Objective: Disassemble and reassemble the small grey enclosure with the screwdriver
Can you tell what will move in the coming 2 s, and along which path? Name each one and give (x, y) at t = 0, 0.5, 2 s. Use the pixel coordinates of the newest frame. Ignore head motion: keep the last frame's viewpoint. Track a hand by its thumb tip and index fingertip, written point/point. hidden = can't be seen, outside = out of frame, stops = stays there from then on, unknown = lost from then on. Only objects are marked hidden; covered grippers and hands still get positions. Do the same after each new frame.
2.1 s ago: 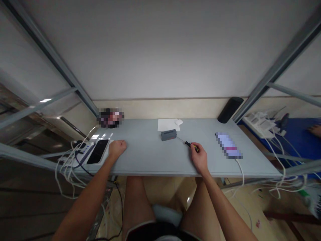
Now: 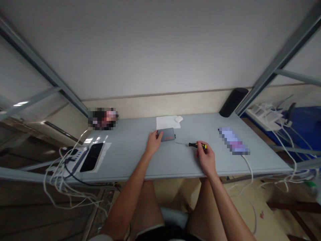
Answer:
black and yellow screwdriver: (193, 145) (189, 145) (179, 149)
left hand: (162, 132)/(162, 135) (160, 133)/(163, 136) (158, 146)/(161, 144)
right hand: (198, 143)/(196, 142) (193, 145)/(193, 144) (181, 154)/(180, 148)

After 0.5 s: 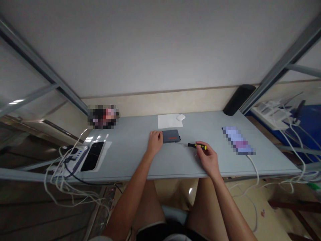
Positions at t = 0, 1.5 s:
black and yellow screwdriver: (193, 145) (181, 149)
left hand: (162, 132)/(165, 135) (160, 145)/(162, 143)
right hand: (197, 145)/(196, 143) (184, 155)/(183, 148)

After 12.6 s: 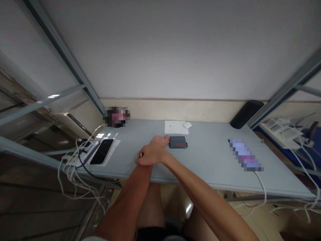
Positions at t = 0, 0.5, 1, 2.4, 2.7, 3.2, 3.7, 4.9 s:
black and yellow screwdriver: hidden hidden (151, 157) (190, 125) (188, 124) (190, 123) (189, 126) (193, 125)

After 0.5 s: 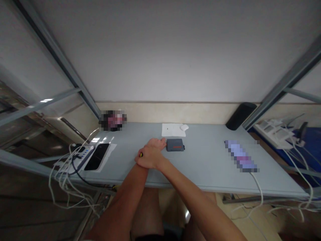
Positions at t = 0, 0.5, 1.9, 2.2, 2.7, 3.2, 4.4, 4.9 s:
small grey enclosure: (175, 145) (175, 145) (175, 145) (174, 146) (175, 147) (174, 147) (176, 151) (176, 151)
black and yellow screwdriver: hidden (148, 161) (187, 127) (185, 126) (187, 126) (186, 128) (190, 128) (190, 127)

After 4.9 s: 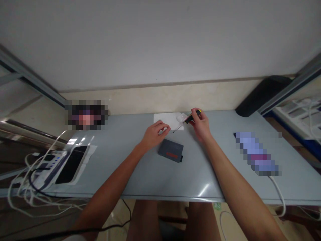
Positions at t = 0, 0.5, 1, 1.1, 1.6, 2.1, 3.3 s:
small grey enclosure: (171, 151) (171, 151) (171, 151) (171, 151) (171, 151) (171, 149) (173, 144)
black and yellow screwdriver: (189, 119) (185, 120) (195, 117) (195, 118) (177, 138) (179, 135) (178, 132)
tiny black screw: (174, 132) (169, 131) (160, 125) (159, 125) (160, 126) hidden hidden
left hand: (169, 130)/(169, 131) (170, 132)/(169, 133) (159, 123)/(159, 125) (158, 123)/(159, 125) (159, 125)/(159, 126) (157, 126)/(157, 126) (165, 133)/(166, 134)
right hand: (192, 110)/(191, 111) (189, 111)/(188, 113) (199, 107)/(199, 108) (199, 107)/(197, 108) (170, 145)/(167, 141) (170, 141)/(169, 137) (170, 134)/(171, 132)

